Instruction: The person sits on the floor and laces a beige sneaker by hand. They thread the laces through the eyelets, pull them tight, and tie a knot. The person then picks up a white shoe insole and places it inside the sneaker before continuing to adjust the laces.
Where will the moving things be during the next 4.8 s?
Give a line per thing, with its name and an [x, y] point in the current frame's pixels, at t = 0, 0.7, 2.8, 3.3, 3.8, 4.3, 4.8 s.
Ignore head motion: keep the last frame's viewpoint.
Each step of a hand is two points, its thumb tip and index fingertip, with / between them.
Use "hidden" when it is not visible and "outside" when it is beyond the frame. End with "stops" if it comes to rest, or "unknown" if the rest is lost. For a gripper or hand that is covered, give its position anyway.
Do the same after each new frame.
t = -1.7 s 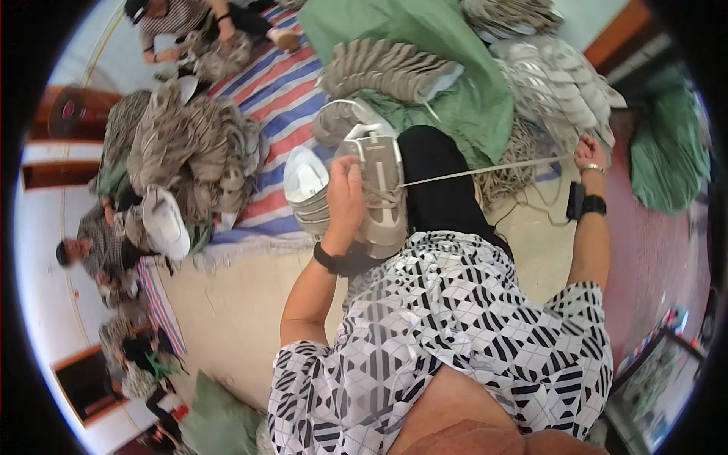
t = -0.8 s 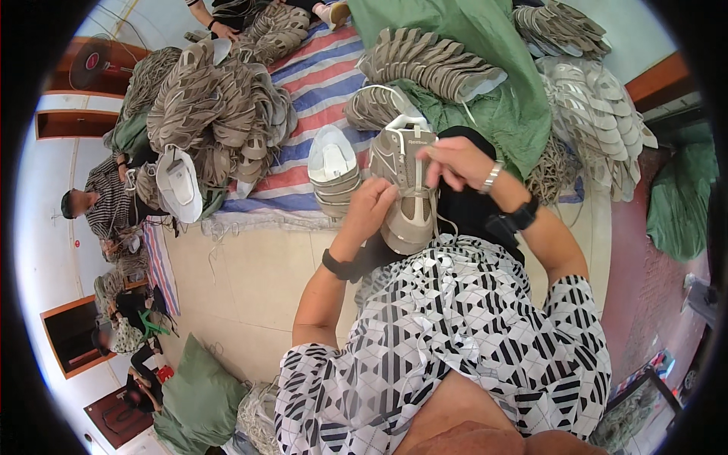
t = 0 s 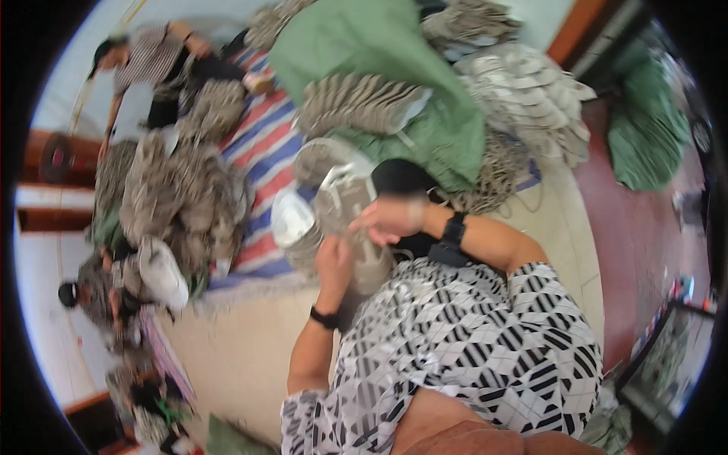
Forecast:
beige shoelace: [362, 233] [361, 237] [366, 232] [383, 210] [406, 180] [366, 230] [373, 229]
left hand: [344, 243]/[342, 249] [340, 238]/[333, 242] [342, 209]/[337, 194] [334, 235]/[344, 212] [390, 198]/[396, 211] [350, 240]/[343, 227] [349, 243]/[343, 235]
right hand: [359, 223]/[355, 233] [336, 227]/[347, 236] [342, 170]/[336, 177] unknown

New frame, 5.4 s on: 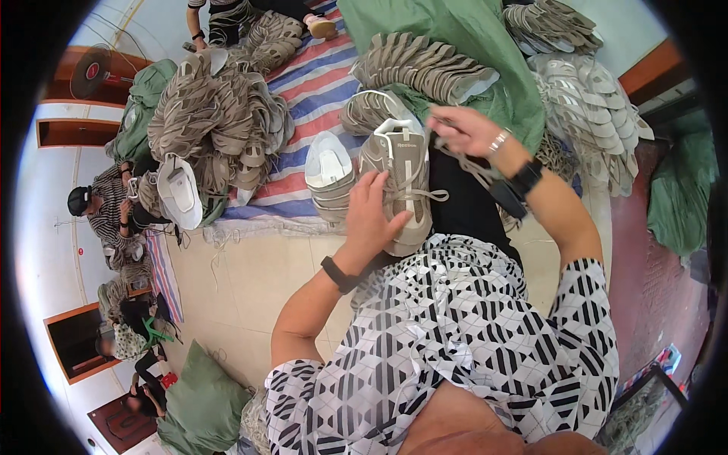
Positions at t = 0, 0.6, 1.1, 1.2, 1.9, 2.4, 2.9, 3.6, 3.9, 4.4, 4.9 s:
beige shoelace: [422, 188] [417, 113] [452, 136] [446, 164] [404, 197] stops
left hand: [405, 215]/[385, 174] [401, 211]/[386, 175] [395, 163]/[397, 161] [334, 143]/[345, 146] [188, 265]/[185, 261] [371, 178]/[381, 181] [369, 185]/[379, 186] [377, 190]/[382, 196] [383, 189]/[385, 200] [386, 188]/[379, 187] [378, 190]/[381, 179]
right hand: [438, 115]/[438, 128] [448, 33]/[446, 51] [500, 104]/[500, 115] [557, 93]/[550, 107] [612, 232]/[610, 237] [434, 185]/[432, 182] [429, 182]/[432, 180] [425, 188]/[430, 191] [426, 188]/[430, 192] [428, 189]/[428, 182] [430, 194]/[420, 180]

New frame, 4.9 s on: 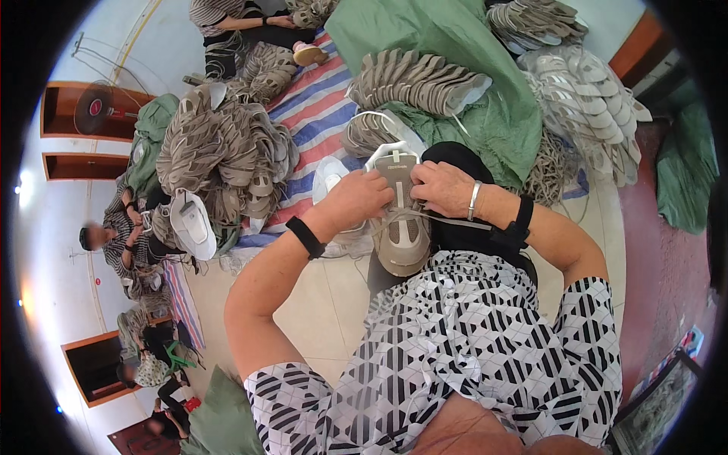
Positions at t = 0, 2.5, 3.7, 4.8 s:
beige shoelace: [407, 213] [400, 204] [414, 195] [398, 197]
left hand: [380, 212]/[382, 201] [217, 233]/[217, 226] [378, 213]/[366, 198] [299, 190]/[296, 185]
right hand: [431, 211]/[419, 198] [560, 132]/[553, 126] [500, 148]/[496, 151] [420, 175]/[417, 174]

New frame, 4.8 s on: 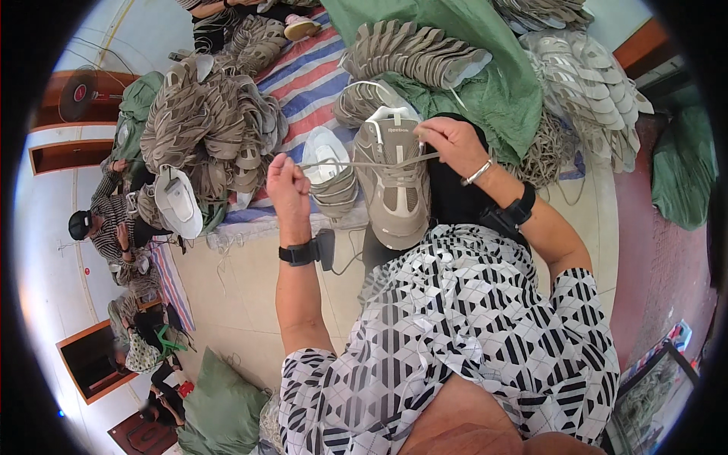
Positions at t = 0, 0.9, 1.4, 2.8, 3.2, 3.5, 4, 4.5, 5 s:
beige shoelace: [396, 166] [404, 170] [404, 172] [403, 171] [399, 169] [396, 172] [399, 164] [407, 163] [409, 158]
left hand: [289, 159]/[287, 154] [365, 164]/[369, 159] [369, 173]/[373, 173] [383, 169]/[376, 161] [382, 133]/[384, 141] [384, 126]/[390, 129] [279, 144]/[286, 140] [374, 166]/[374, 158] [377, 167]/[368, 167]
right hand: [420, 144]/[417, 143] [435, 155]/[431, 153] [428, 164]/[433, 162] [423, 165]/[428, 159] [408, 128]/[407, 133] [385, 145]/[393, 161] [552, 73]/[547, 77] [512, 108]/[505, 116] [506, 122]/[502, 125]

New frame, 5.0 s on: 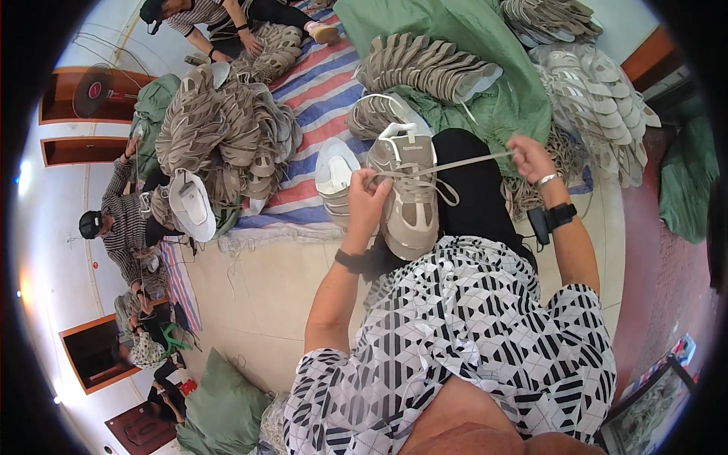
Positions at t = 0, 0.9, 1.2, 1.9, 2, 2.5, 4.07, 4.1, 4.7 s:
beige shoelace: [417, 173] [406, 176] [402, 180] [397, 178] [400, 179] [401, 180] [414, 180] stops
left hand: [387, 182]/[378, 181] [252, 159]/[257, 168] [280, 185]/[291, 189] [286, 159]/[289, 159] [283, 161]/[283, 160] [274, 191]/[286, 193] [381, 179]/[385, 187] [382, 179]/[385, 187] [385, 174]/[381, 177]
right hand: [513, 138]/[509, 141] [441, 176]/[443, 174] [464, 165]/[463, 163] [426, 185]/[426, 179] [431, 179]/[429, 175] [436, 171]/[440, 166] [609, 166]/[605, 161] [616, 176]/[612, 171] [513, 156]/[510, 151]

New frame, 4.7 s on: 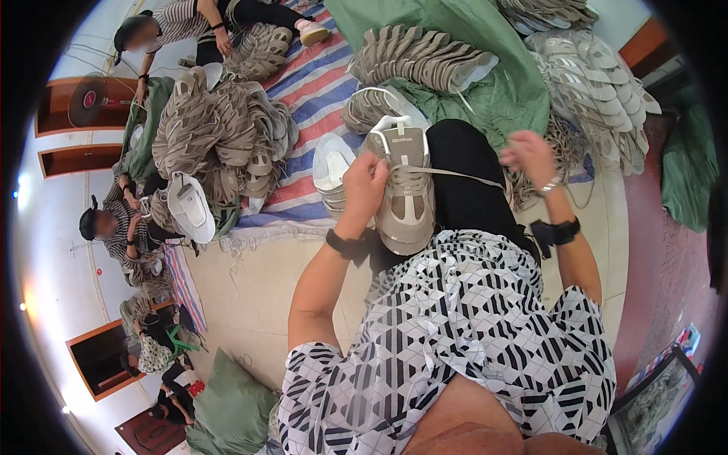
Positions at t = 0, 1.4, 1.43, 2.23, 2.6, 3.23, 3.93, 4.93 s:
left hand: [384, 165]/[379, 169] [396, 161]/[391, 162] [397, 155]/[394, 158] [392, 156]/[392, 153] [395, 157]/[395, 153] [402, 163]/[400, 160] [397, 158]/[401, 151] [416, 162]/[414, 154]
right hand: [514, 146]/[512, 140] [432, 161]/[437, 158] [433, 160]/[438, 157] [426, 140]/[422, 144] [425, 144]/[423, 148] [424, 146]/[424, 151] [420, 146]/[421, 151] [414, 145]/[417, 149]

